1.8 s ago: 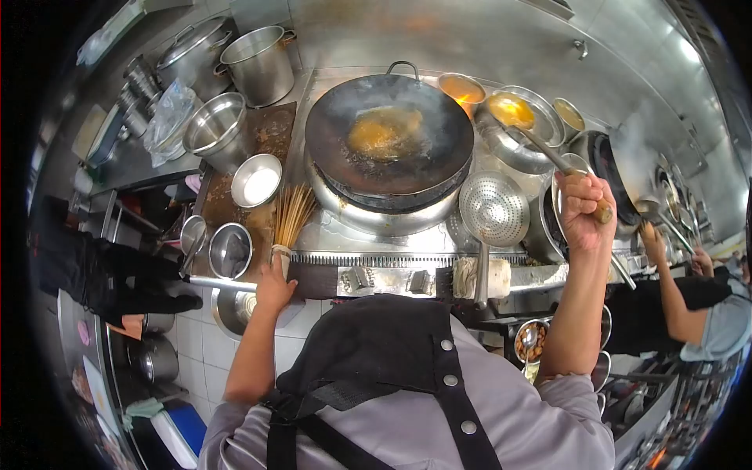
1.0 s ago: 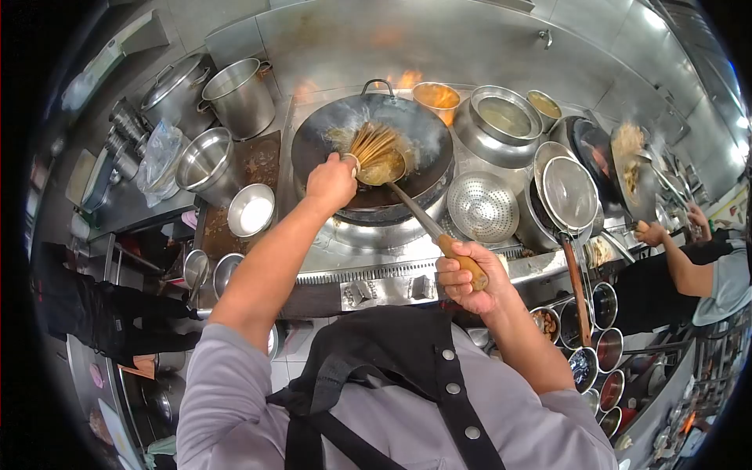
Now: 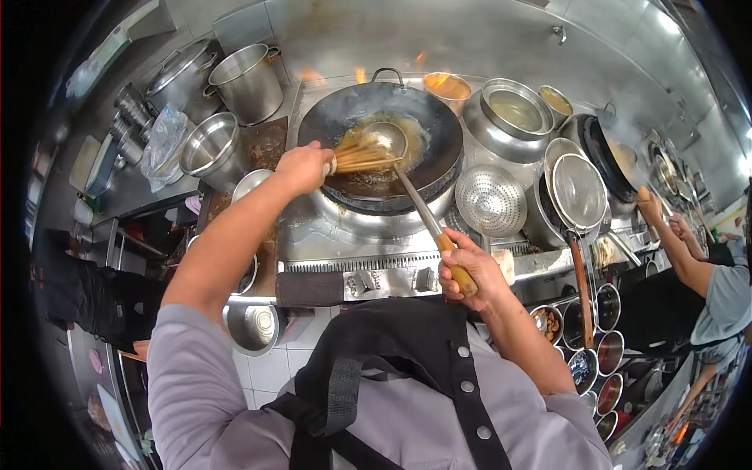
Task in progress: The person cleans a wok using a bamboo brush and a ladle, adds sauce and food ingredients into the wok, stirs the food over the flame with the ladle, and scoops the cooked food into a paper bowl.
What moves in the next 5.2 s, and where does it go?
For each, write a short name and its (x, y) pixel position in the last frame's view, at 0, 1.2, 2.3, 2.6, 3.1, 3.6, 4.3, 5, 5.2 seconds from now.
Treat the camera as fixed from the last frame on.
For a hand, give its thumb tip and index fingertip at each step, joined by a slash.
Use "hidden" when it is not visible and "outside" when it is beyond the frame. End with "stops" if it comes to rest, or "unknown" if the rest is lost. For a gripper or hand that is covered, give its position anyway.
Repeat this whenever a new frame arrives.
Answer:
steel ladle with wooden handle: (415, 195) (414, 198) (420, 191) (423, 188) (441, 191) (444, 172) (431, 188) (466, 195) (461, 188)
bamboo wok brush: (355, 161) (356, 119) (375, 159) (344, 155) (369, 128) (362, 132) (326, 88) (348, 156) (366, 151)
left hand: (326, 181)/(332, 164) (336, 151)/(341, 142) (347, 171)/(348, 160) (309, 163)/(320, 156) (356, 155)/(355, 142) (338, 152)/(337, 138) (307, 126)/(302, 110) (330, 170)/(325, 163) (347, 175)/(342, 168)
right hand: (446, 251)/(441, 229) (449, 232)/(441, 224) (460, 230)/(450, 221) (463, 239)/(455, 219) (508, 263)/(490, 233) (479, 226)/(469, 197) (477, 264)/(476, 237) (513, 264)/(513, 250) (509, 259)/(509, 243)

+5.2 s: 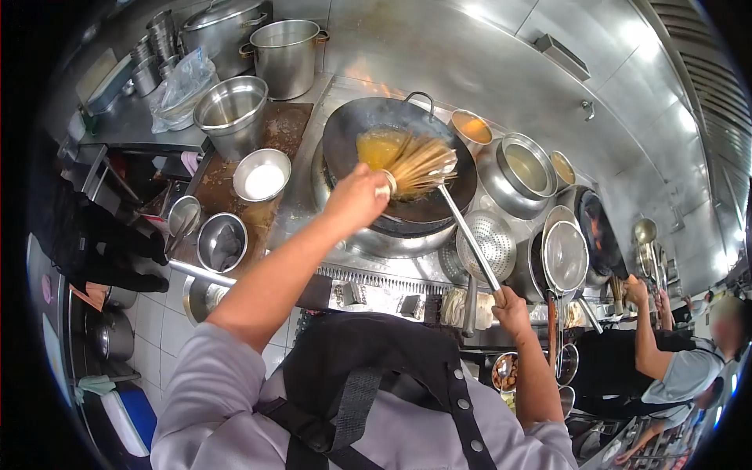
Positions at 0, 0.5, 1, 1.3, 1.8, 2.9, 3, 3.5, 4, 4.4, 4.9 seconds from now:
steel ladle with wooden handle: (464, 228) (445, 230) (491, 301) (481, 301) (473, 305) (481, 296) stops
bamboo wok brush: (409, 173) (408, 186) (444, 180) (451, 194) (439, 147) (471, 236) (471, 226) (412, 181) (382, 150) (401, 158) (442, 154)
dark gray cloth: (222, 244) (222, 244) (222, 244) (222, 244) (222, 244) (222, 244) (222, 244) (222, 244) (227, 238) (206, 241) (248, 285)
left hand: (384, 190)/(380, 181) (386, 194)/(384, 182) (435, 176)/(430, 172) (443, 181)/(441, 176) (431, 138)/(426, 136) (463, 279)/(461, 250) (442, 246)/(440, 219) (390, 242)/(395, 224) (232, 246)/(218, 223) (190, 231)/(205, 218) (230, 285)/(261, 262)
right hand: (498, 305)/(501, 291) (462, 278)/(452, 271) (469, 370)/(489, 350) (460, 372)/(474, 355) (471, 353)/(460, 349) (493, 260)/(470, 250) (485, 257)/(475, 238) (426, 168)/(424, 163) (402, 159)/(401, 151) (416, 164)/(418, 162) (452, 166)/(452, 160)

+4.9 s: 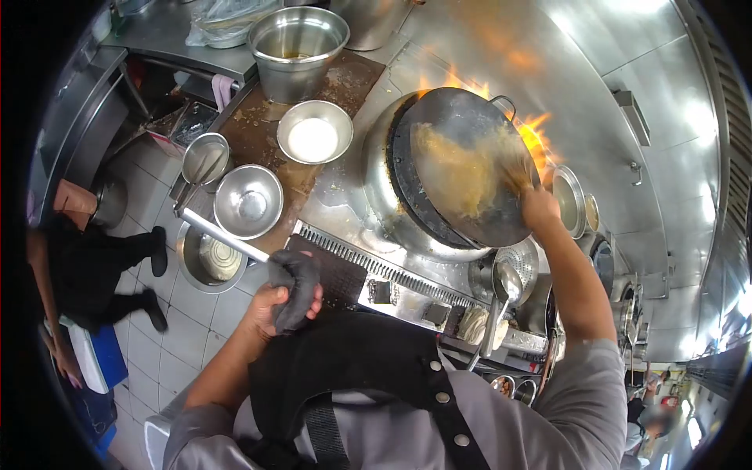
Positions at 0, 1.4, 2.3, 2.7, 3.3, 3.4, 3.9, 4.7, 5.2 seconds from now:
bamboo wok brush: (522, 182) (473, 167) (511, 162) (509, 168) (512, 155) (482, 139) (496, 167) (523, 160) (551, 247)
dark gray cloth: (294, 286) (420, 246) (448, 226) (452, 230) (442, 221) (442, 221) (440, 223) (440, 220) (425, 205)
left hand: (278, 291)/(313, 258) (413, 214)/(423, 219) (462, 214)/(460, 200) (456, 201)/(452, 202) (458, 209)/(453, 203) (456, 209)/(451, 204) (453, 211)/(447, 207) (457, 207)/(449, 203) (443, 204)/(442, 188)
right hand: (528, 199)/(529, 191) (491, 204)/(483, 185) (520, 187)/(515, 179) (517, 192)/(512, 177) (519, 186)/(516, 163) (488, 171)/(487, 148) (508, 199)/(503, 187) (525, 186)/(523, 176) (550, 280)/(555, 260)

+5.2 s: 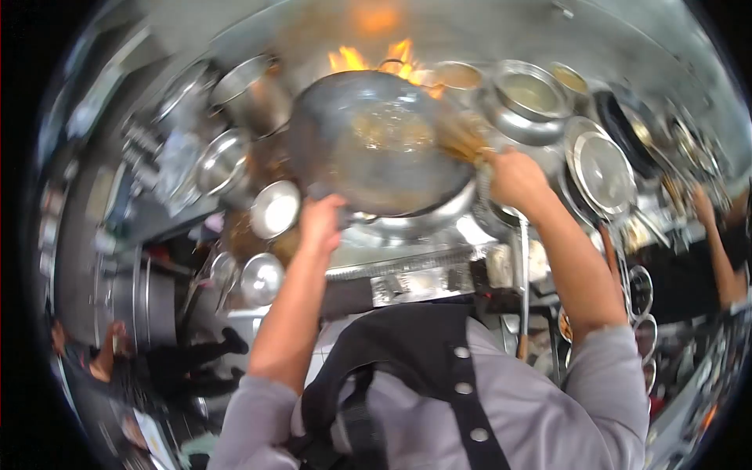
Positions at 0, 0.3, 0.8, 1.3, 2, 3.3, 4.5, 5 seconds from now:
bamboo wok brush: (469, 148) (379, 167) (449, 225) (477, 141) (393, 120) (460, 109) (456, 72) (446, 79)
large black wok: (381, 143) (377, 116) (477, 157) (390, 142) stops
dark gray cloth: (333, 207) (330, 171) (364, 226) (365, 212) (392, 197) (393, 196) (385, 197) (362, 211)
left hand: (343, 196)/(339, 185) (345, 180)/(325, 168) (376, 244)/(361, 209) (373, 202)/(359, 194) (399, 221)/(390, 181) (401, 215)/(388, 177) (396, 213)/(382, 179) (374, 230)/(356, 199)
right hand: (498, 177)/(488, 155) (400, 206)/(409, 172) (437, 225)/(465, 199) (519, 162)/(497, 141) (411, 135)/(409, 118) (474, 125)/(462, 110) (467, 94)/(466, 74) (466, 96)/(467, 77)

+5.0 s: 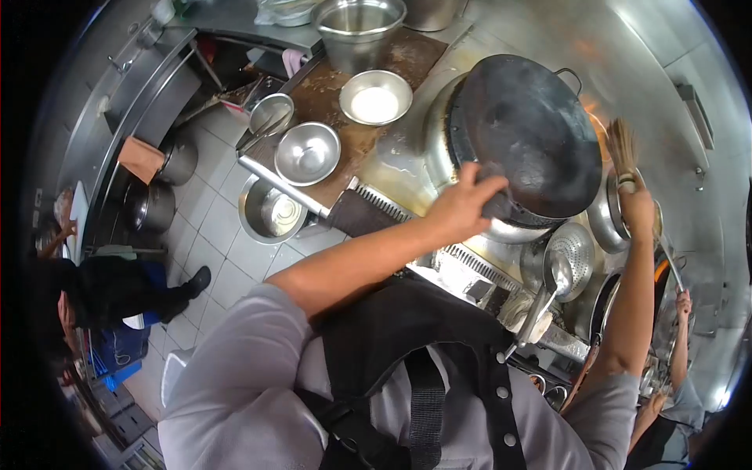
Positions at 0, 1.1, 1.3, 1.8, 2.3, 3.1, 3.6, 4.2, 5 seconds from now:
bamboo wok brush: (624, 159) (434, 250) (378, 195) (375, 179) stops
dark gray cloth: (492, 190) (307, 154) stops
left hand: (488, 215)/(503, 179) (402, 263)/(412, 267) (387, 222)/(384, 222) (433, 361)/(453, 349) (370, 373)/(383, 370) (365, 396)/(374, 392) (371, 358)/(378, 351) (323, 313)/(327, 298) (295, 267)/(288, 257)
right hand: (623, 184)/(633, 171) (407, 338)/(431, 309) (419, 378)/(433, 363) (363, 447)/(367, 439) outside outside outside outside (499, 375)/(518, 362)

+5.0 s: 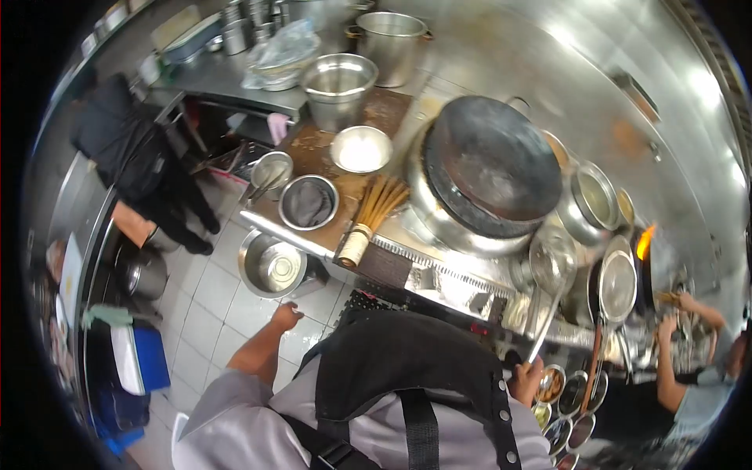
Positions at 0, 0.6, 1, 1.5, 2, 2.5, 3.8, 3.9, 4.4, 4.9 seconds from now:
steel ladle with wooden handle: (548, 320) (374, 85) (344, 84) (370, 62) (371, 73) (434, 76) (572, 235) (560, 227) (484, 165) (479, 114)
left hand: (304, 313)/(296, 305) (280, 344)/(274, 339) (264, 377)/(256, 369) (257, 344)/(251, 335) (264, 360)/(258, 351) (278, 350)/(269, 343) (438, 368)/(444, 360) (421, 375)/(426, 366) (334, 316)/(333, 316) (270, 332)/(267, 332)
right hand: (518, 366)/(531, 351) (382, 98)/(384, 93) (338, 62)/(341, 67) (374, 61)/(372, 69) (382, 72)/(375, 75) (482, 102)/(440, 89) (608, 280)/(601, 260) (590, 268)/(583, 251) (517, 209)/(499, 197) (484, 172)/(485, 150)

